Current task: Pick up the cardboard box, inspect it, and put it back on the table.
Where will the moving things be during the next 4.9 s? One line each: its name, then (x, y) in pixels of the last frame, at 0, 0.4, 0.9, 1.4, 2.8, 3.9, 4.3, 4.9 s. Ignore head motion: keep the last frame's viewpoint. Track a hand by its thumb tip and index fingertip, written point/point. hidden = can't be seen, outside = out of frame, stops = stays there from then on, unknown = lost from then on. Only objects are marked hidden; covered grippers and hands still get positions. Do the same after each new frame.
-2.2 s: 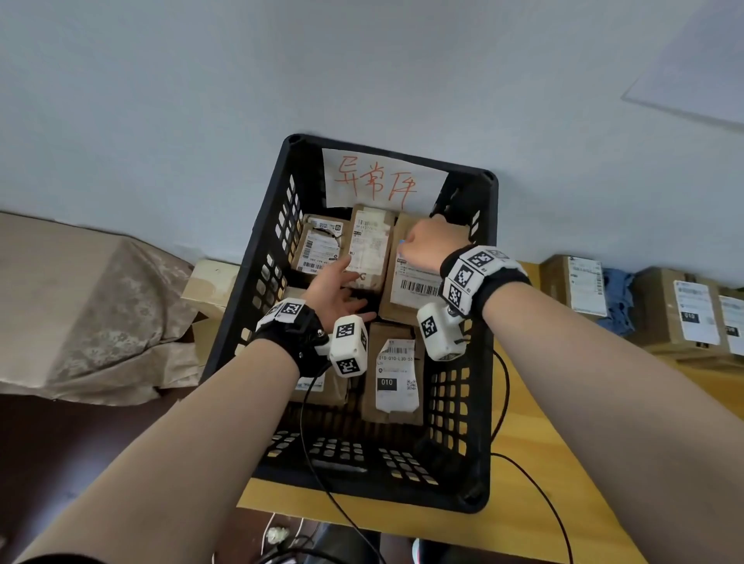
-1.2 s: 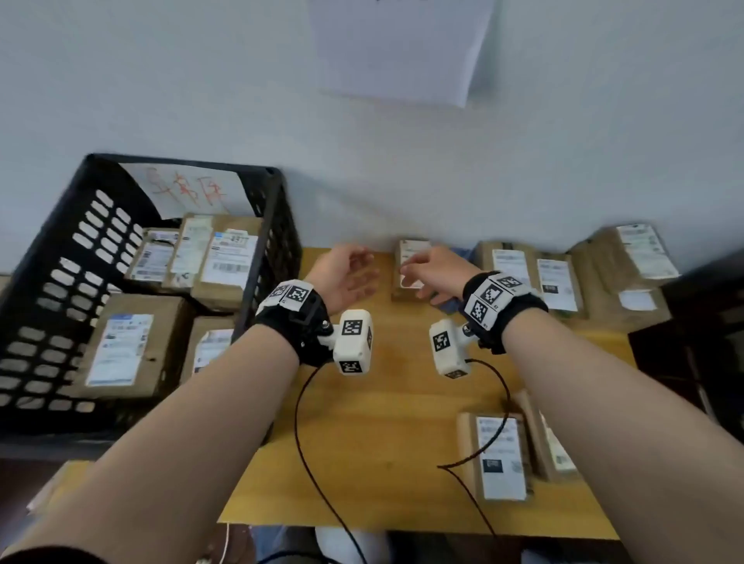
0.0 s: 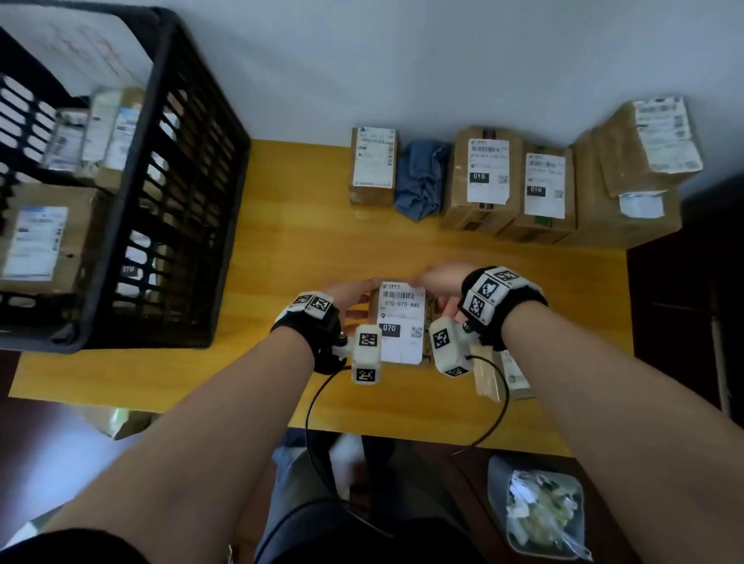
printed cardboard box with 070 label: (401, 322) (321, 134) hidden hidden hidden hidden hidden hidden
left hand: (383, 281)/(379, 293) (285, 84)/(287, 96) unknown
right hand: (413, 281)/(426, 289) (341, 92)/(357, 100) unknown

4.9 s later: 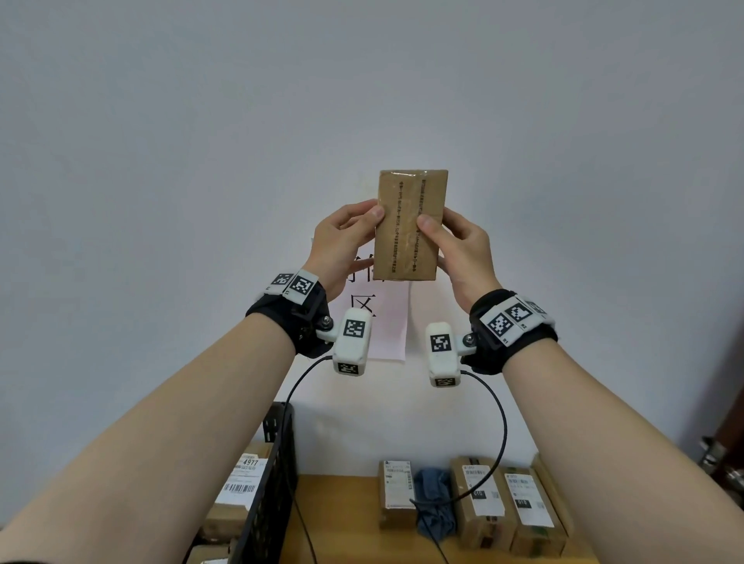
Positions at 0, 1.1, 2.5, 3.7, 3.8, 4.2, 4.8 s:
printed cardboard box with 070 label: (409, 224) (411, 215) (405, 227) (406, 213) (404, 213) (404, 223) (392, 400)
left hand: (379, 210)/(378, 206) (387, 217)/(372, 220) (364, 211)/(369, 225) (368, 222)/(368, 221) (362, 218)/(366, 221) (363, 226)/(366, 227) (368, 394)/(363, 389)
right hand: (422, 220)/(423, 208) (462, 211)/(457, 211) (448, 221)/(446, 227) (457, 242)/(443, 218) (455, 237)/(442, 222) (447, 241)/(439, 235) (410, 401)/(416, 394)

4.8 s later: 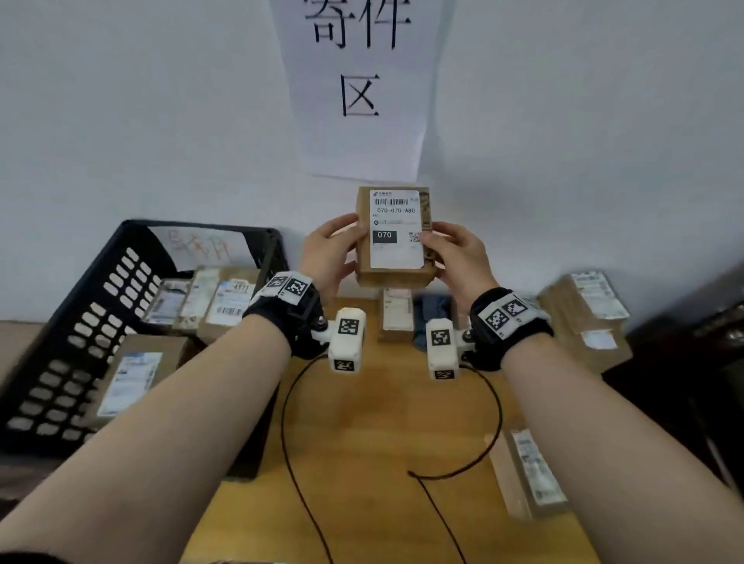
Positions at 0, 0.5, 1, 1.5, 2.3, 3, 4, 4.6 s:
printed cardboard box with 070 label: (395, 235) (365, 384) (362, 384) (362, 383) (361, 377) (358, 376) (379, 381) (385, 381)
left hand: (364, 228)/(359, 220) (352, 384)/(340, 374) (349, 388)/(339, 381) (349, 386)/(339, 381) (358, 373)/(341, 370) (348, 379)/(339, 371) (364, 384)/(350, 378) (374, 382)/(364, 379)
right hand: (418, 238)/(427, 229) (381, 384)/(379, 380) (361, 385)/(360, 399) (359, 384)/(362, 395) (375, 355)/(371, 363) (354, 379)/(356, 373) (395, 375)/(390, 373) (382, 375)/(386, 384)

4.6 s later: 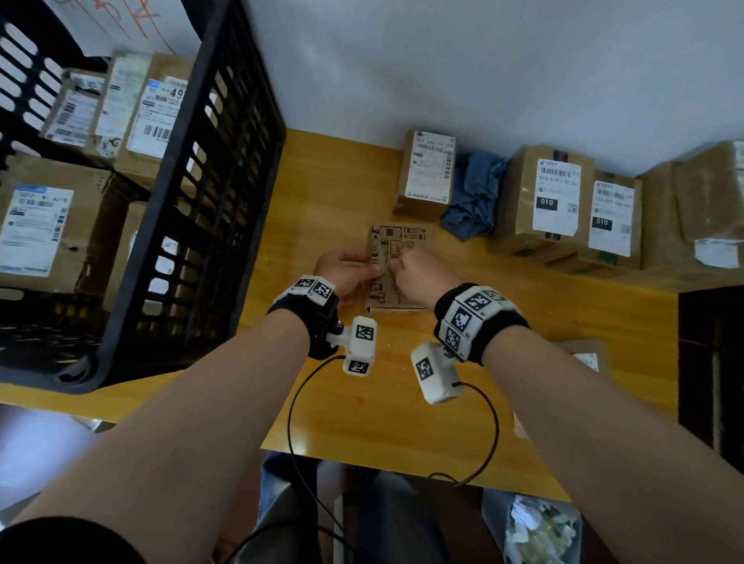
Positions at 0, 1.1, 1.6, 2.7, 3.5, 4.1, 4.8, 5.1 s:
printed cardboard box with 070 label: (398, 267) (379, 263) (390, 259) (395, 245) (403, 229) (399, 234) (383, 229) (379, 245)
left hand: (382, 268)/(368, 259) (369, 255)/(350, 243) (376, 260)/(364, 250) (356, 217)/(368, 222) (389, 234)/(375, 232) (389, 234)/(375, 233) (357, 251)/(355, 216) (361, 236)/(352, 236)
right hand: (395, 261)/(398, 272) (407, 247)/(397, 247) (386, 257)/(396, 231) (373, 261)/(419, 205) (397, 220)/(399, 222) (394, 210)/(402, 237) (408, 244)/(415, 197) (407, 249)/(406, 232)

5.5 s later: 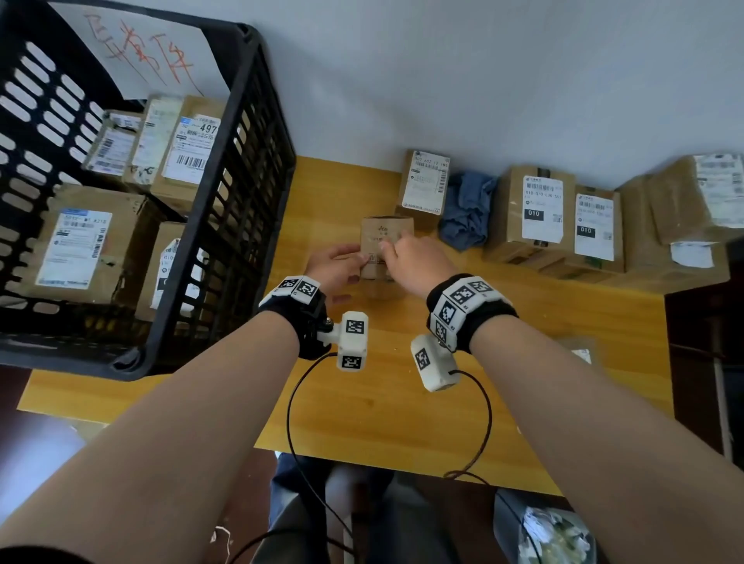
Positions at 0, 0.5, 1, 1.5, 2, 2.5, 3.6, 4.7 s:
printed cardboard box with 070 label: (385, 252) (384, 253) (391, 261) (326, 105) (180, 36) (347, 178) (370, 187) (370, 187)
creased cardboard box with red-marked label: (580, 355) (580, 355) (580, 355) (580, 355) (580, 355) (580, 355) (580, 355) outside
left hand: (368, 253)/(362, 248) (367, 255)/(363, 248) (348, 237)/(366, 246) (316, 124)/(244, 108) (133, 43)/(160, 65) (350, 183)/(324, 187) (479, 313)/(470, 316) outside
right hand: (383, 237)/(392, 262) (382, 242)/(389, 272) (433, 213)/(414, 234) (367, 111)/(366, 119) (223, 33)/(227, 73) (409, 205)/(409, 213) (548, 320)/(582, 311) outside

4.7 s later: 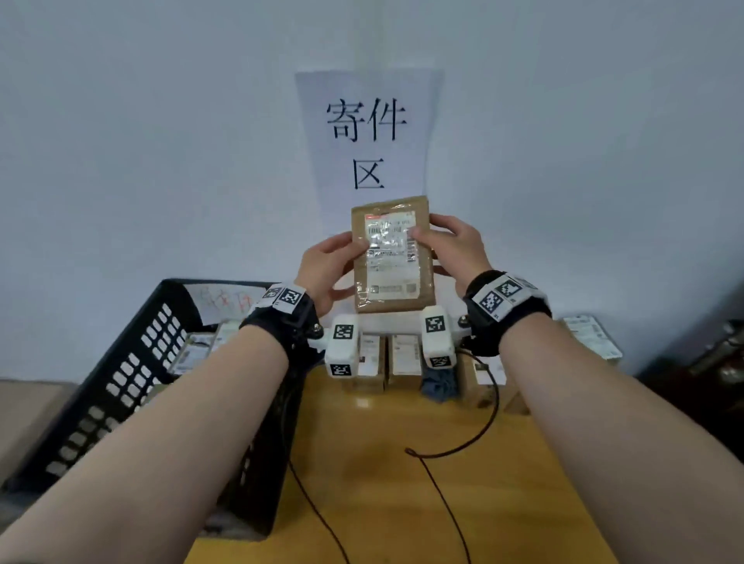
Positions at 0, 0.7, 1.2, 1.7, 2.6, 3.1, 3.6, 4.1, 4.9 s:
creased cardboard box with red-marked label: (393, 255) outside outside outside outside outside outside outside outside
left hand: (368, 244)/(362, 236) outside outside outside outside outside outside outside outside
right hand: (413, 232)/(424, 219) outside outside outside outside outside outside outside outside

